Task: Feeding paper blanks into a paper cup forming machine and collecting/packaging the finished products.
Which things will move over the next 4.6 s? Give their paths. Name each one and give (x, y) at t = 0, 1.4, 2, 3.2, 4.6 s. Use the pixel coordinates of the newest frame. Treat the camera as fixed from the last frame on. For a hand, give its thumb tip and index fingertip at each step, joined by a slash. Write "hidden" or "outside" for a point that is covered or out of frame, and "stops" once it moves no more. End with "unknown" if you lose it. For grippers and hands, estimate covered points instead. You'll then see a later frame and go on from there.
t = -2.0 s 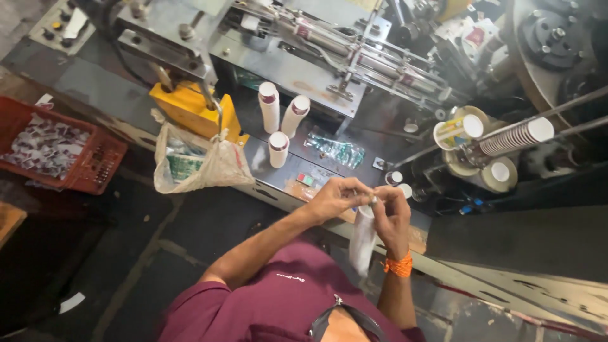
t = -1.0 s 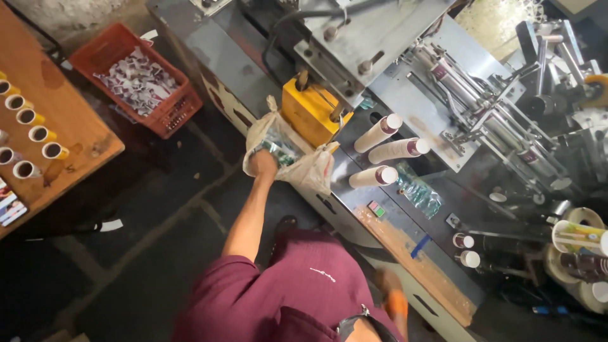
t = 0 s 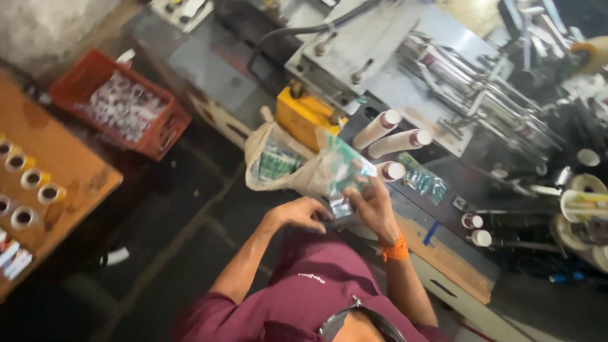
stack of paper cups: (388, 172) (388, 172) (352, 202) (397, 268) (458, 308)
green-printed clear plastic sleeve: (340, 171) (369, 199) (354, 212) (407, 266) (463, 305)
left hand: (323, 224)/(331, 214) (362, 172)/(363, 173) (341, 181)/(340, 181) (412, 263)/(410, 269) (460, 292)/(461, 284)
right hand: (347, 192)/(355, 164) (391, 177)/(385, 172) (363, 178)/(361, 177) (451, 278)/(454, 271) (470, 298)/(479, 289)

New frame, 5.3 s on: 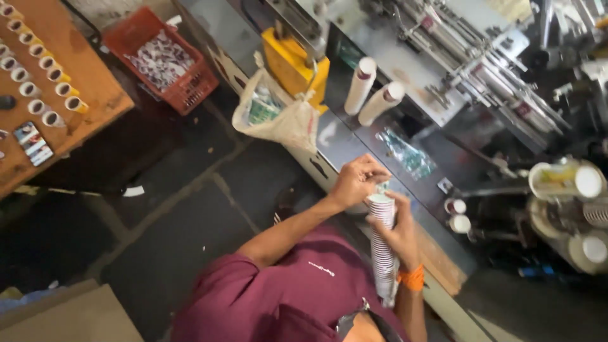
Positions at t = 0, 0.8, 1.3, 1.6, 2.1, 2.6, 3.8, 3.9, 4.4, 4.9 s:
stack of paper cups: (381, 103) (381, 103) (381, 103) (381, 103) (381, 103) (381, 103) (363, 136) (366, 150) (353, 211) (371, 191)
green-printed clear plastic sleeve: hidden hidden (328, 144) (374, 183) (388, 198) (405, 208) (355, 144) (361, 163) (351, 207) (376, 196)
left hand: (384, 180)/(387, 176) (276, 128)/(266, 126) (306, 151)/(309, 139) (332, 171)/(338, 173) (399, 199)/(402, 192) (403, 178)/(406, 186) (364, 117)/(366, 122) (364, 122)/(366, 123) (345, 200)/(356, 199) (377, 196)/(386, 196)
right hand: (373, 218)/(386, 200) (325, 177)/(327, 176) (314, 150)/(315, 148) (380, 172)/(373, 167) (398, 208)/(409, 194) (419, 192)/(409, 204) (382, 119)/(382, 121) (383, 122)/(383, 125) (370, 179)/(375, 175) (359, 195)/(377, 187)

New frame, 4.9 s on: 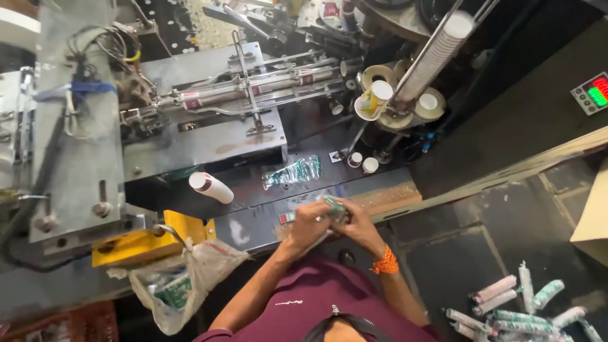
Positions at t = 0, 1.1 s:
stack of paper cups: (328, 220) (432, 263)
green-printed clear plastic sleeve: (333, 213) (399, 262)
left hand: (334, 214)/(337, 207) (382, 261)/(378, 255)
right hand: (328, 227)/(326, 206) (385, 248)/(378, 243)

